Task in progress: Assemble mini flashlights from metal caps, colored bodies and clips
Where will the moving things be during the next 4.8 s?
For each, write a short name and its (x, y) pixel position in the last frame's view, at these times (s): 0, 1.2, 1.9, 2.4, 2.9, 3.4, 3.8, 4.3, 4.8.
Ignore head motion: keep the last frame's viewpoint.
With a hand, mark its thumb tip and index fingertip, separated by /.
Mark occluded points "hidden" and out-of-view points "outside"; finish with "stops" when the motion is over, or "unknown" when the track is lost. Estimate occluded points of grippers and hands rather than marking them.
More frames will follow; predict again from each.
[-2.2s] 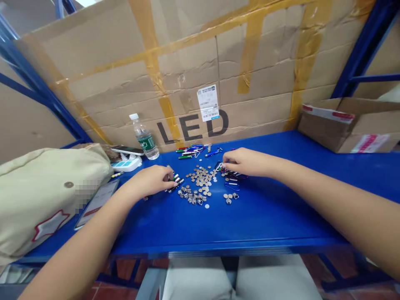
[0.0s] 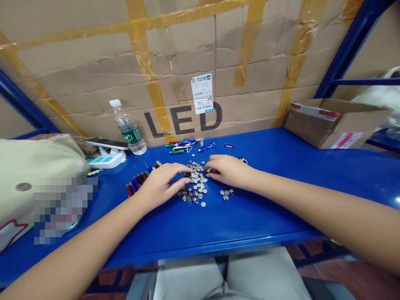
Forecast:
right hand: (208, 173)/(204, 172) (214, 176)/(213, 179) (198, 176)/(203, 171) (205, 177)/(197, 175) (208, 165)/(203, 164) (204, 170)/(203, 169) (198, 173)/(193, 170) (205, 181)/(203, 178) (203, 169)/(203, 171)

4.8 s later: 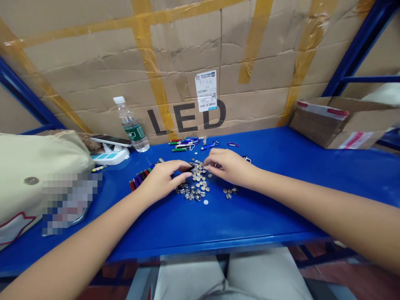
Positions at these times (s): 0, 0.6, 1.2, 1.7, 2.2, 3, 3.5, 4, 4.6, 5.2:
black flashlight body: (187, 169) (190, 169) (190, 169) (188, 162) (190, 167) (193, 168) (203, 164) (195, 170) (196, 173) (203, 165)
silver metal end cap: hidden hidden hidden (202, 189) (206, 162) (205, 161) (207, 163) (203, 166) (208, 171) (206, 162)
left hand: (191, 174)/(191, 168) (193, 175)/(194, 171) (192, 174)/(193, 170) (188, 166)/(187, 163) (191, 172)/(195, 164) (198, 171)/(202, 163) (198, 170)/(205, 164) (199, 174)/(203, 169) (203, 177)/(205, 171) (196, 172)/(203, 165)
right hand: (207, 167)/(206, 169) (203, 166)/(200, 168) (202, 173)/(202, 172) (203, 192)/(204, 187) (206, 163)/(210, 165) (205, 161)/(211, 168) (207, 158)/(213, 167) (203, 163)/(214, 177) (207, 170)/(215, 172) (202, 154)/(211, 170)

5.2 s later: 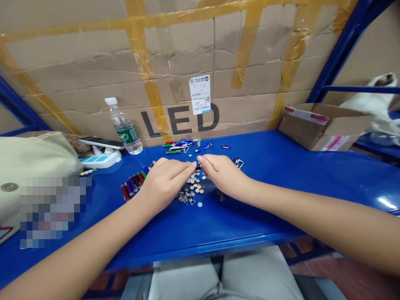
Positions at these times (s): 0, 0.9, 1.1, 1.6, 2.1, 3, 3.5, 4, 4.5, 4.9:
black flashlight body: (197, 167) (181, 167) (184, 170) (184, 177) (179, 169) (189, 176) (192, 146) (181, 145) hidden hidden
purple flashlight body: hidden hidden hidden hidden hidden hidden hidden hidden (166, 177) (177, 174)
silver metal end cap: (199, 164) (187, 162) (191, 167) (191, 172) (186, 167) (195, 170) hidden hidden hidden hidden
metal carabiner clip: hidden (219, 153) (205, 173) (201, 177) (193, 168) (198, 168) (198, 142) (186, 144) hidden hidden
left hand: (190, 174)/(197, 168) (186, 170)/(187, 162) (190, 172)/(191, 167) (199, 178)/(195, 184) (191, 169)/(189, 171) (197, 177)/(200, 180) (195, 149)/(197, 145) (181, 145)/(177, 146) (164, 179)/(165, 177) (182, 179)/(183, 174)
right hand: (196, 157)/(204, 173) (220, 154)/(219, 157) (207, 174)/(208, 174) (196, 173)/(192, 169) (193, 177)/(193, 168) (198, 172)/(203, 176) (213, 149)/(216, 154) (227, 147)/(231, 152) (223, 175)/(221, 176) (203, 192)/(202, 192)

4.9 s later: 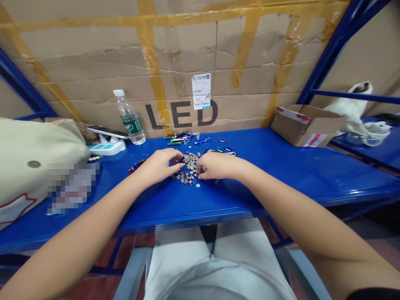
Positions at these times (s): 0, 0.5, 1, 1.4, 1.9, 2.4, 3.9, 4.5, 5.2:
right hand: (202, 175)/(200, 176) (204, 171)/(203, 172) (210, 164)/(209, 164) (202, 161)/(201, 160) (194, 162)/(192, 161) (198, 172)/(199, 170) (201, 170)/(198, 170) (199, 167)/(198, 168) (195, 172)/(196, 170)

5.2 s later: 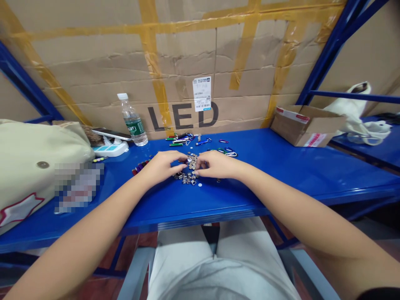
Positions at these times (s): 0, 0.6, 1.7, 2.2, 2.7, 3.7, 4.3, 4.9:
silver metal end cap: hidden hidden hidden hidden hidden (195, 167) (196, 159) (195, 164)
right hand: (197, 171)/(198, 170) (197, 166)/(195, 167) (212, 174)/(209, 173) (212, 167)/(209, 167) (196, 161)/(193, 160) (197, 170)/(194, 170) (201, 164)/(193, 156) (198, 163)/(188, 156)

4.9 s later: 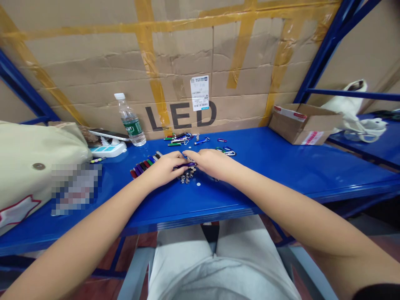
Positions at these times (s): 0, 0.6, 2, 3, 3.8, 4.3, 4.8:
purple flashlight body: (188, 165) (191, 161) (190, 159) (194, 153) (193, 154) (191, 154) (189, 157)
silver metal end cap: (193, 163) (195, 159) (196, 157) (198, 151) (196, 151) (195, 153) (193, 156)
left hand: (188, 167)/(193, 164) (191, 166)/(194, 164) (191, 161)/(193, 159) (193, 156)/(194, 152) (189, 158)/(193, 152) (187, 157)/(191, 151) (187, 160)/(189, 154)
right hand: (197, 163)/(187, 156) (201, 163)/(186, 151) (196, 156)/(201, 160) (195, 143)/(202, 158) (194, 146)/(203, 161) (222, 140)/(221, 139) (221, 139)/(225, 141)

